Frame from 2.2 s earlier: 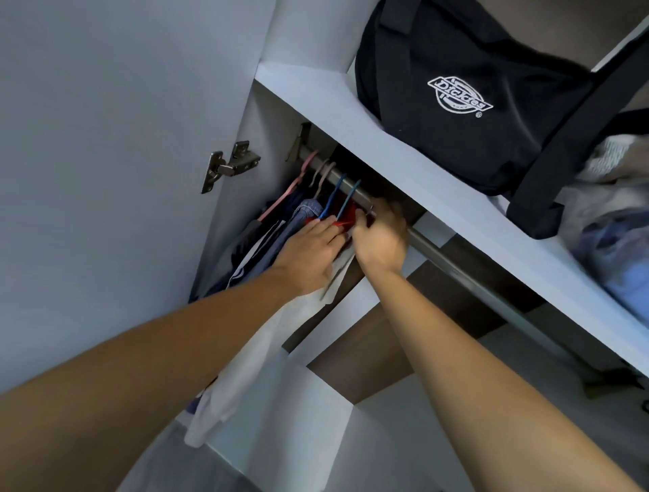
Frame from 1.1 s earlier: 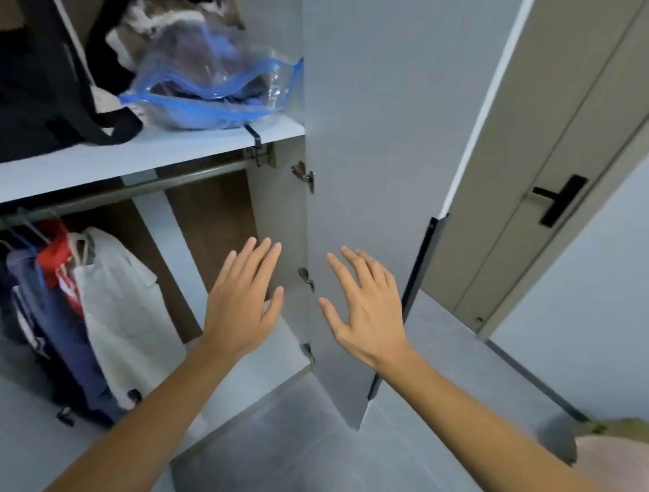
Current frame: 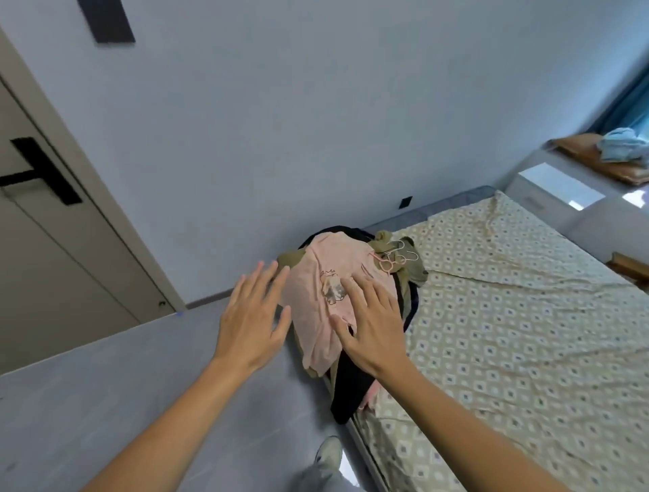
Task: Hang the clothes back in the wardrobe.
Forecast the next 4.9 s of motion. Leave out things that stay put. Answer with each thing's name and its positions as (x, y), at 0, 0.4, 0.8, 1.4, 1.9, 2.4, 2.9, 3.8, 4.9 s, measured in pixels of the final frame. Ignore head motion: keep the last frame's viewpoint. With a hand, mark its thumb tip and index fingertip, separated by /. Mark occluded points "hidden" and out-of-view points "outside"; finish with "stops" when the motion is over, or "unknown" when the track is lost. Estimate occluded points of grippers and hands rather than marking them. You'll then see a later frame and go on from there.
pink cartoon T-shirt on a pink hanger: (330, 294) (330, 294) (330, 294) (344, 283) (346, 283) (381, 239) (443, 190) (432, 477) outside
left hand: (286, 305)/(281, 268) (341, 242)/(343, 223) (363, 225)/(370, 214) (362, 254)/(370, 247) (367, 250)/(368, 249) (411, 207)/(409, 207) (507, 160)/(504, 164) outside unknown
right hand: (335, 312)/(345, 280) (388, 263)/(400, 245) (405, 249)/(418, 238) (387, 278)/(397, 276) (395, 278)/(394, 277) (447, 242)/(446, 240) (534, 215)/(531, 212) unknown

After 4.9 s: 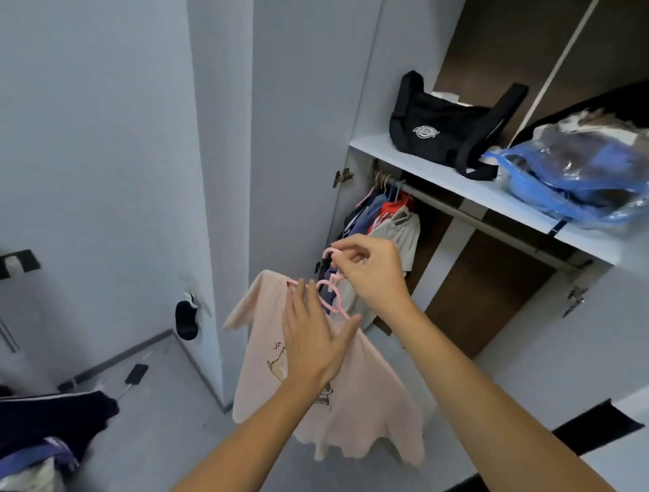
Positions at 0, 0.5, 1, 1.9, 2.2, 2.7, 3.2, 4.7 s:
pink cartoon T-shirt on a pink hanger: (330, 375) (376, 340) (360, 300) (358, 270) (366, 271) (373, 273) (369, 262) (375, 303)
left hand: (356, 309)/(314, 279) (402, 290)/(392, 258) (393, 265)/(404, 236) (393, 222)/(400, 204) (398, 218)/(405, 201) (402, 221)/(407, 203) (395, 217)/(397, 202) (128, 366)/(93, 330)
right hand: (338, 256)/(333, 250) (402, 237)/(402, 231) (411, 216)/(413, 211) (402, 197)/(409, 186) (408, 198)/(416, 185) (412, 200)/(419, 187) (406, 210)/(417, 195) (171, 339)/(166, 298)

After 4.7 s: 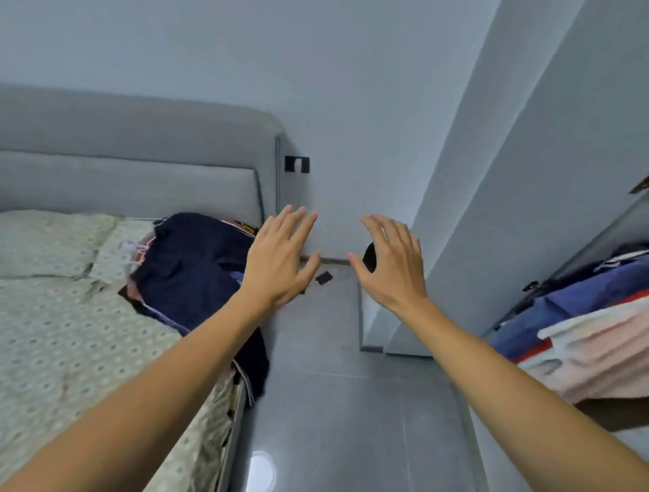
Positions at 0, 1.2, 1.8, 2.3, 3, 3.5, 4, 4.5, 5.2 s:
tan and black jacket on a hanger: hidden outside outside outside outside hidden hidden hidden (226, 467)
right hand: (350, 252)/(364, 218) outside outside outside unknown

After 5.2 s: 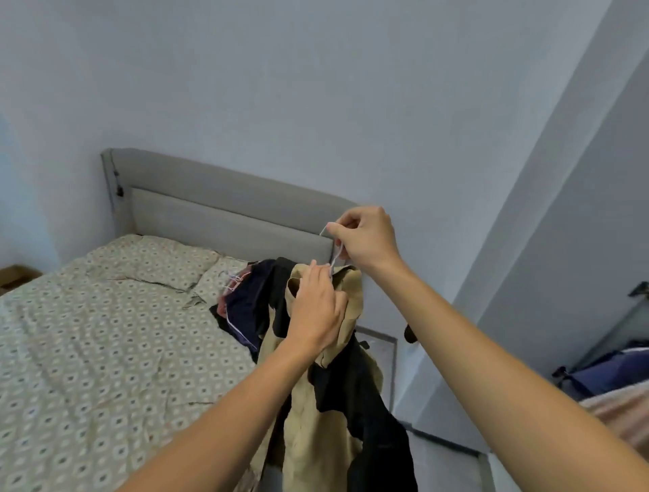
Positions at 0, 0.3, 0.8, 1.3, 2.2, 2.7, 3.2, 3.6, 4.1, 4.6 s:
tan and black jacket on a hanger: (330, 396) (358, 372) (414, 372) (505, 393) (588, 409) (642, 436) outside outside outside outside
left hand: (335, 289)/(331, 266) (391, 288)/(393, 281) (475, 306)/(481, 301) (560, 337)/(563, 339) (648, 355)/outside outside outside outside outside outside
right hand: (330, 225)/(331, 237) (403, 237)/(403, 248) (505, 270)/(503, 265) (579, 308)/(593, 294) outside outside outside outside outside outside

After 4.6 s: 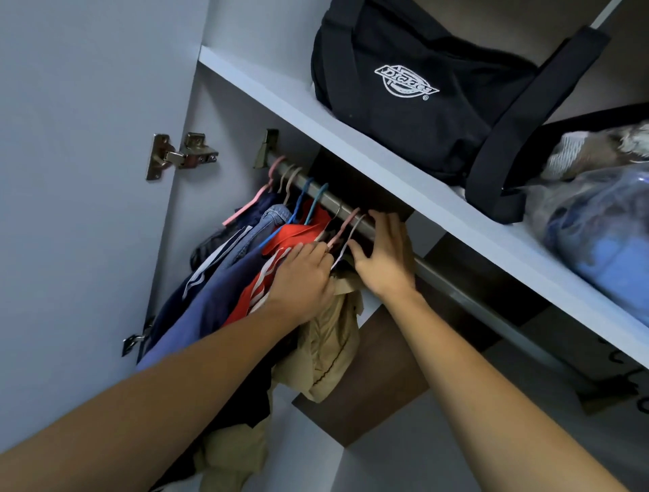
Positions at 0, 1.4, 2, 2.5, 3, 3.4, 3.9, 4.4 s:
tan and black jacket on a hanger: (304, 350) (234, 438) stops

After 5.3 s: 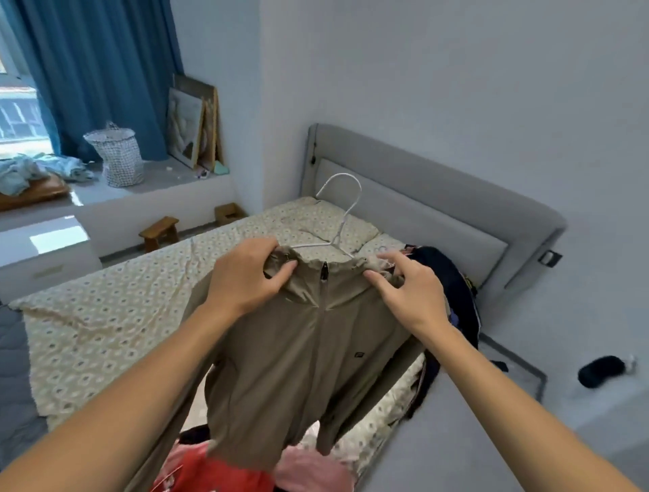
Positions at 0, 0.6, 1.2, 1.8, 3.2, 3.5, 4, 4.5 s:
olive hooded jacket on a hanger: (304, 355) (541, 321) outside outside outside outside outside outside
left hand: (293, 263)/(276, 262) (565, 232)/(531, 235) outside outside outside outside outside outside
right hand: (368, 269)/(376, 257) (634, 263)/(637, 266) outside outside outside outside outside outside

